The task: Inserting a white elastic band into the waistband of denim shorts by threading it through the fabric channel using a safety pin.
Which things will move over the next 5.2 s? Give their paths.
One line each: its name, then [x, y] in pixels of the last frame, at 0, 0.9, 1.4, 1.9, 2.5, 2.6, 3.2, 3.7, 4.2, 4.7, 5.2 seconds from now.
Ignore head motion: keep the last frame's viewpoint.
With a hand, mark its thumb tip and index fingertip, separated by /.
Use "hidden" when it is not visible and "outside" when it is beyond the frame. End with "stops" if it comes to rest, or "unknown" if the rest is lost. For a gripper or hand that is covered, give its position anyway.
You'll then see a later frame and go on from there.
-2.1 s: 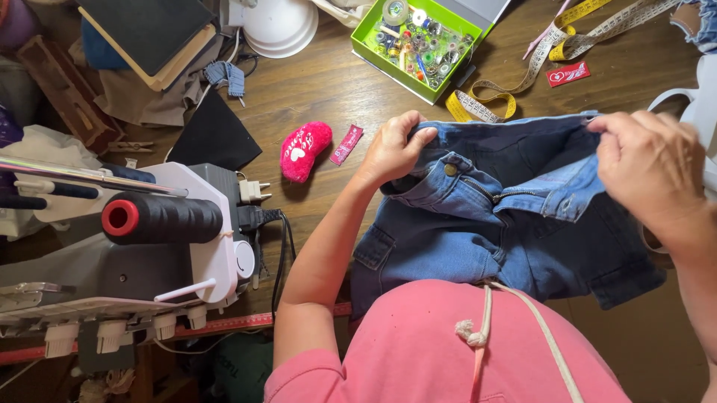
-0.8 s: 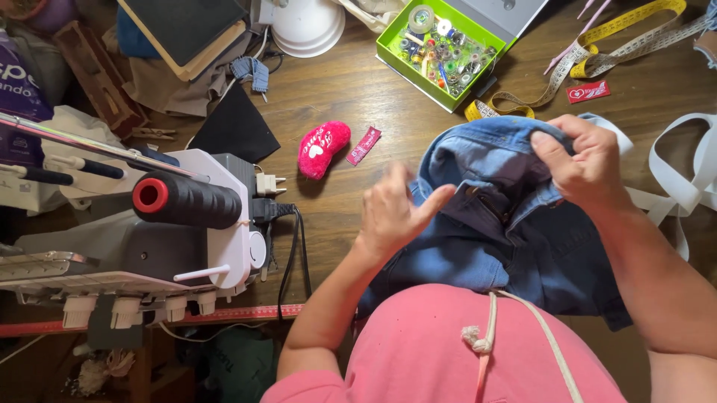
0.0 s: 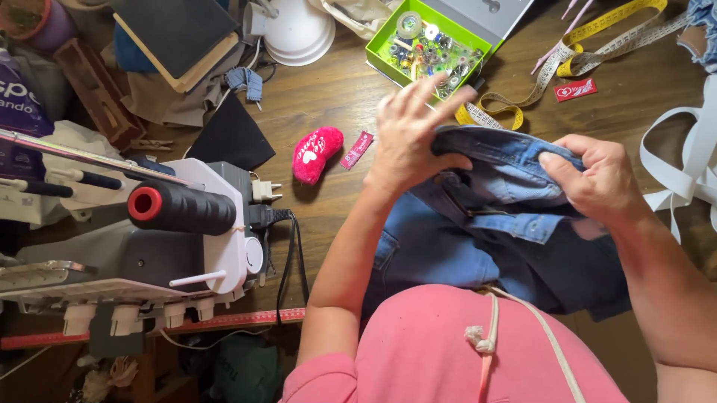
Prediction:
blue denim shorts: [499, 229] [487, 237] [489, 237] [488, 238] [485, 238] [485, 238] [485, 236] [494, 237] [497, 237] [499, 228] [502, 229]
left hand: [473, 168]/[468, 94] [478, 168]/[479, 159] [456, 169]/[453, 157] [464, 177]/[467, 172] [463, 188]/[455, 160] [460, 186]/[457, 157] [463, 175]/[454, 173] [459, 159]/[448, 161] [462, 156]/[447, 161] [448, 145]/[440, 148] [458, 166]/[452, 164]
right hand: [546, 155]/[542, 159] [491, 175]/[476, 151] [497, 166]/[493, 156] [479, 188]/[480, 182] [469, 181]/[463, 176] [470, 179]/[466, 173] [475, 173]/[468, 161] [504, 173]/[507, 161] [521, 176]/[522, 154] [551, 148]/[555, 135] [485, 172]/[486, 167]

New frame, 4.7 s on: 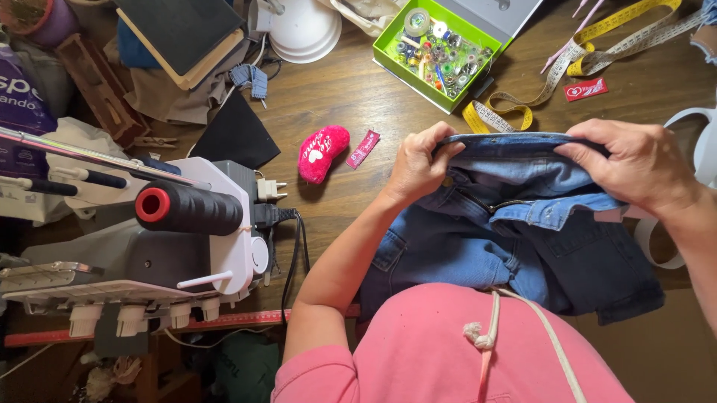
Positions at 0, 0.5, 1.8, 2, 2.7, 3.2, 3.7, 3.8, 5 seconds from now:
blue denim shorts: [510, 229] [513, 231] [491, 235] [489, 234] [495, 229] [491, 231] [506, 224] [507, 225] [502, 235]
left hand: [459, 144]/[450, 148] [469, 166]/[463, 164] [470, 162]/[456, 169] [468, 159]/[454, 168] [468, 152]/[454, 162] [460, 157]/[468, 147] [463, 155]/[456, 135] [465, 154]/[458, 135] [466, 155]/[452, 151]
right hand: [564, 148]/[569, 135] [496, 172]/[497, 167] [503, 142]/[494, 151] [507, 140]/[496, 147] [501, 125]/[500, 127] [515, 112]/[512, 113] [647, 163]/[652, 160] [644, 181]/[651, 178] [486, 158]/[500, 155]

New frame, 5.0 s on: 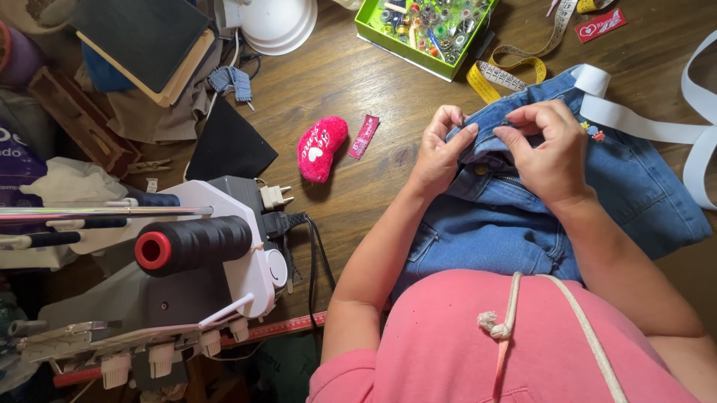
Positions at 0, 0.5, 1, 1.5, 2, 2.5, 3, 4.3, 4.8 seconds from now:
blue denim shorts: [527, 207] [522, 207] [530, 199] [522, 194] [520, 206] [516, 213] [522, 200] [518, 214] [518, 220]
left hand: [474, 127]/[458, 124] [473, 127]/[455, 124] [473, 125]/[456, 124] [474, 125]/[458, 120] [478, 126]/[464, 113] [479, 125]/[467, 109] [484, 127]/[470, 111] [473, 147]/[458, 119] [489, 165]/[485, 158]
right hand: [496, 126]/[512, 120] [500, 124]/[509, 123] [530, 109]/[533, 108] [603, 163]/[618, 161] [499, 119]/[498, 124] [472, 141]/[482, 131] [515, 127]/[515, 134] [506, 145]/[501, 142] [501, 161]/[485, 144]

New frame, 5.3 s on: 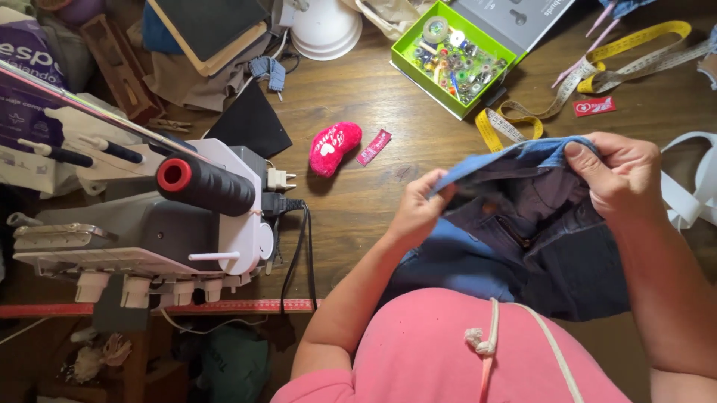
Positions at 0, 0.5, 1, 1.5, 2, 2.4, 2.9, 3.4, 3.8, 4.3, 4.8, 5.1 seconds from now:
blue denim shorts: [521, 235] [505, 234] [490, 236] [475, 241] [469, 238] [467, 235] [470, 237] [471, 239] [476, 241] [504, 237] [514, 233] [514, 229]
white elastic band: [686, 199] [686, 199] [686, 199] [686, 199] [686, 199] [686, 199] [686, 199] [686, 199] [686, 199] [686, 199] [664, 255] [658, 164]
metal safety pin: hidden hidden hidden hidden hidden hidden hidden hidden hidden hidden [458, 147] [410, 131]
left hand: [453, 187]/[453, 194] [498, 160]/[512, 140] [492, 175]/[491, 143] [481, 197]/[482, 146] [464, 170]/[461, 162] [475, 174]/[472, 160] [476, 172]/[475, 159] [467, 172]/[471, 161] [474, 170]/[471, 167] [461, 152]/[459, 155] [454, 141]/[452, 145] [390, 124]/[390, 127]
right hand: [566, 146]/[560, 152] [555, 169]/[551, 176] [518, 179]/[519, 179] [496, 201]/[483, 174] [492, 191]/[493, 179] [495, 188]/[499, 181] [491, 179]/[492, 174] [491, 181]/[497, 172] [487, 181]/[500, 151] [566, 208]/[585, 198] [603, 193]/[602, 191] [625, 209]/[631, 206]

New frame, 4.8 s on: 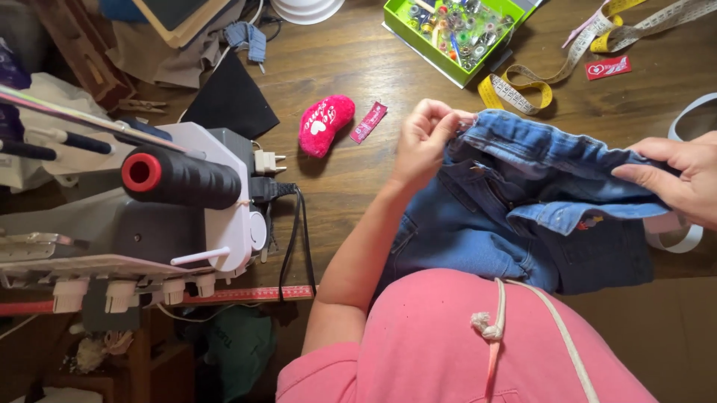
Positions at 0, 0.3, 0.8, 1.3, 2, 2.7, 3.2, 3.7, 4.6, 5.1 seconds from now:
white elastic band: [678, 229] [675, 132] outside [686, 225] [702, 111] [677, 138] stops
metal safety pin: [460, 121] [407, 105] [424, 105] [465, 76] [496, 138] hidden hidden hidden [504, 162] [500, 168]
left hand: [457, 115]/[454, 119] [385, 97]/[385, 101] [410, 101]/[410, 107] [470, 101]/[468, 80] [527, 142]/[518, 138] [502, 153]/[508, 157] [508, 154]/[507, 158] [502, 157]/[507, 157] [509, 171]/[510, 167] [517, 186]/[508, 177]
right hand: [618, 167]/[615, 164] [638, 182]/[643, 178] [645, 166]/[650, 152] [676, 184]/[677, 171] [643, 175]/[655, 157] [527, 167]/[527, 165] [579, 159]/[564, 152] [516, 156]/[518, 143] [519, 166]/[527, 161] [517, 172]/[522, 170]

